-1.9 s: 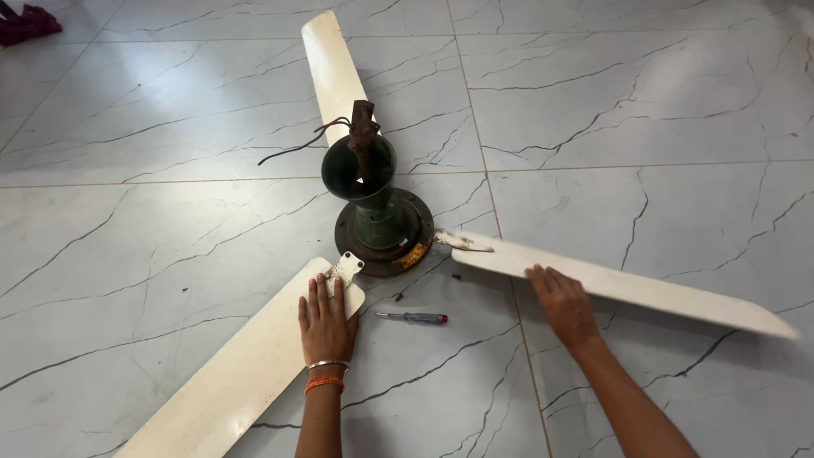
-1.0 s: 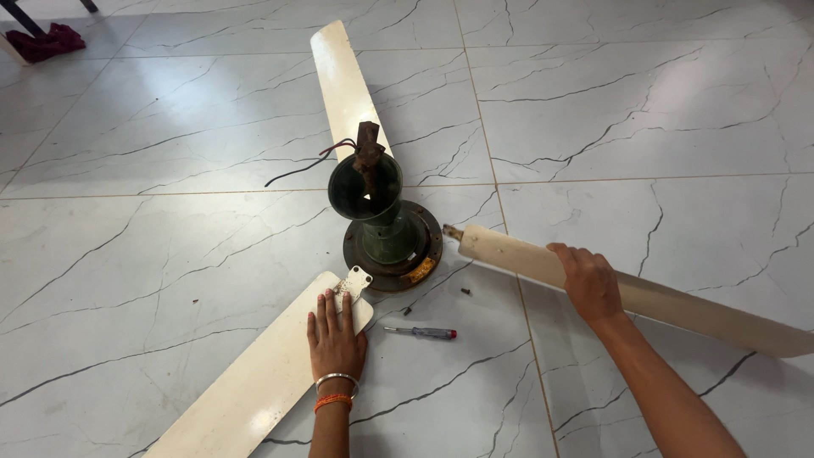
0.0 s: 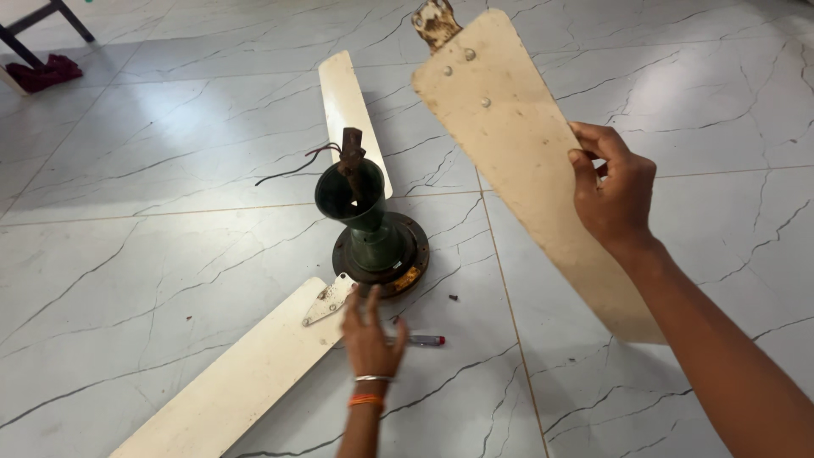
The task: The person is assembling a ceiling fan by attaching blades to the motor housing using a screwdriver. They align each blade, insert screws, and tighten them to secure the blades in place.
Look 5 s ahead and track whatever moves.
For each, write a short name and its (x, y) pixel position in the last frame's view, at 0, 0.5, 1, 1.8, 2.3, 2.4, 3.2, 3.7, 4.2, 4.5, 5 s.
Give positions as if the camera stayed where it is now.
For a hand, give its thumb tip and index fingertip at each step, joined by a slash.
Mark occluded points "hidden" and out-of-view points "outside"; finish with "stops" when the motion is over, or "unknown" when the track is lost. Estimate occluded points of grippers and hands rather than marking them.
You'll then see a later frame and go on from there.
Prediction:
loose cream fan blade: (541, 178) (543, 202) (542, 238) (577, 280) (581, 280) (582, 281) (586, 291) stops
small dark screw: (453, 298) (453, 298) (453, 298) (453, 298) (453, 298) (453, 298) (453, 298) (453, 298) (422, 310) (414, 319) (400, 333)
left hand: (401, 317)/(373, 281) (577, 339)/(571, 311) (553, 308)/(545, 284) (559, 330)/(554, 307) (556, 354)/(554, 325) (556, 355)/(555, 326) (472, 342)/(475, 335) (404, 367)/(385, 334) (402, 371)/(393, 346) stops
right hand: (572, 148)/(576, 124) (595, 146)/(598, 116) (562, 333)/(610, 266) (555, 339)/(592, 310) (564, 337)/(596, 306) (564, 337)/(596, 306) (557, 327)/(588, 302) (471, 322)/(488, 299) (441, 312)/(441, 304) (417, 315)/(415, 302) (396, 345)/(387, 339)

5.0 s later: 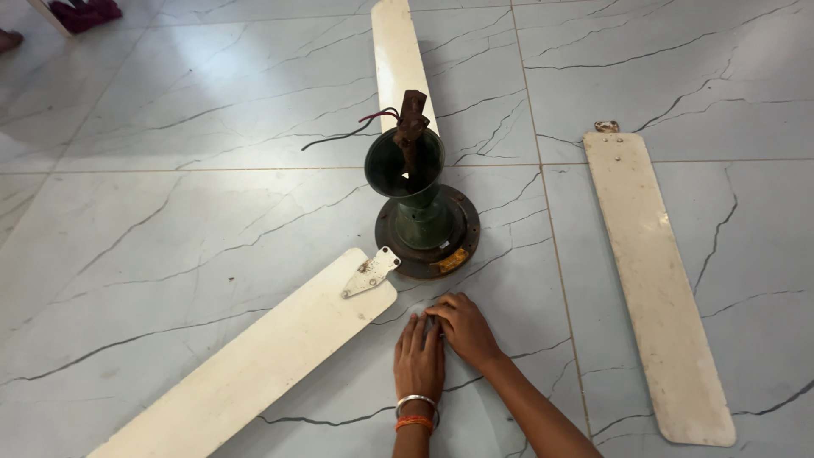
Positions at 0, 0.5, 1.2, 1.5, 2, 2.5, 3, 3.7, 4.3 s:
clear screwdriver with red cap: (458, 315) (458, 315) (452, 328) (449, 333) (461, 334) (483, 330) (485, 326) (485, 326) (492, 303)
small dark screw: (444, 303) (429, 318) stops
left hand: (440, 340)/(436, 321) (439, 340)/(434, 323) (438, 340)/(431, 333) (437, 345)/(433, 339) (443, 343)/(427, 319) (411, 340)/(374, 313) (400, 334)/(370, 309) (399, 335)/(377, 311) (424, 330)/(416, 291)
right hand: (440, 316)/(430, 310) (446, 315)/(436, 304) (472, 314)/(468, 305) (463, 327)/(460, 314) (463, 338)/(462, 329) (486, 332)/(484, 328) (489, 328)/(485, 324) (489, 330)/(486, 325) (497, 309)/(491, 303)

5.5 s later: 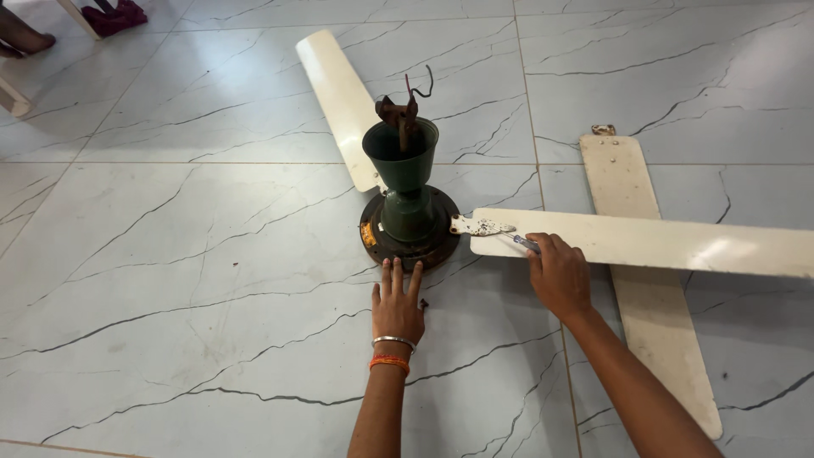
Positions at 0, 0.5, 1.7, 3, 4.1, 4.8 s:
clear screwdriver with red cap: (525, 243) (512, 242) (474, 228) (463, 227) hidden (456, 232)
left hand: (417, 307)/(418, 262) (423, 290)/(409, 263) (468, 281)/(393, 242) stops
right hand: (529, 252)/(530, 238) (508, 246)/(518, 239) (468, 224)/(475, 219) (454, 229)/(457, 220) (450, 215)/(442, 212) (462, 212)/(453, 218)

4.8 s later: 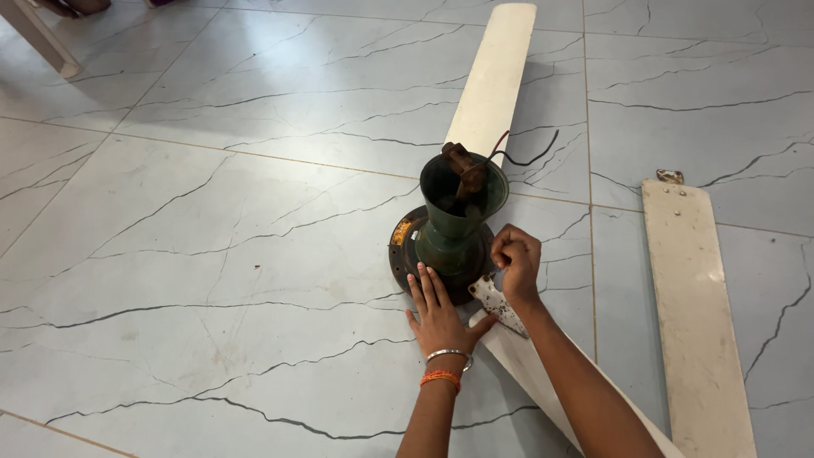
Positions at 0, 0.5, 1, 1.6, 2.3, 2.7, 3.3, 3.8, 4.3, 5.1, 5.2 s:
right hand: (507, 245)/(496, 252) (517, 232)/(501, 237) (514, 243)/(500, 244) (506, 236)/(496, 240) (505, 224)/(500, 238) (513, 227)/(499, 232) (514, 230)/(506, 234) (499, 243)/(492, 263) (521, 231)/(515, 248) (507, 234)/(498, 247) (504, 241)/(498, 252)

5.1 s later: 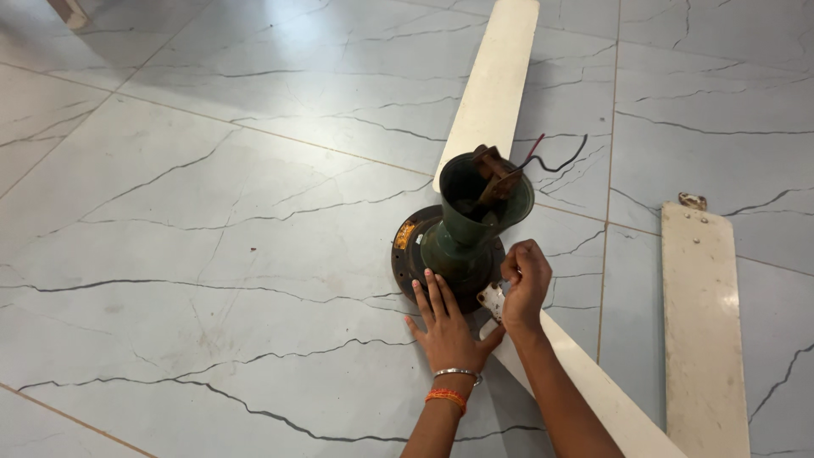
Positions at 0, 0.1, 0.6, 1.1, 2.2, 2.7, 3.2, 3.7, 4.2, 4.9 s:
clear screwdriver with red cap: hidden hidden (519, 265) hidden (517, 269) (520, 272) (515, 272) (523, 280) (534, 335) (476, 358)
left hand: (508, 330)/(433, 276) (508, 331)/(434, 275) (505, 332)/(434, 276) (506, 331)/(435, 273) (507, 331)/(435, 271) (508, 331)/(436, 272) (507, 331)/(435, 272) (508, 332)/(436, 272) (480, 303)/(437, 266) (446, 328)/(446, 269)
right hand: (524, 250)/(513, 262) (520, 256)/(513, 266) (528, 240)/(531, 237) (531, 241)/(509, 256) (526, 265)/(524, 239) (523, 268)/(535, 237) (508, 272)/(514, 244) (529, 284)/(525, 256) (545, 352)/(558, 336) (480, 404)/(468, 390)

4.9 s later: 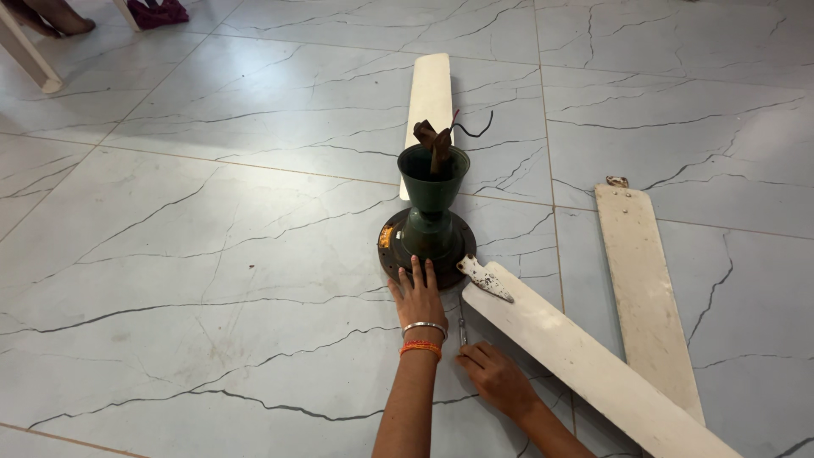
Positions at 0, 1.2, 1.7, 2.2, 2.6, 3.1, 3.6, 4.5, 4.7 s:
left hand: (433, 312)/(427, 259) (463, 275)/(389, 233) stops
right hand: (472, 370)/(461, 359) (465, 271)/(473, 255) (463, 264)/(473, 262) (468, 260)/(472, 261) (470, 261)/(470, 258) (467, 258)/(473, 263) stops

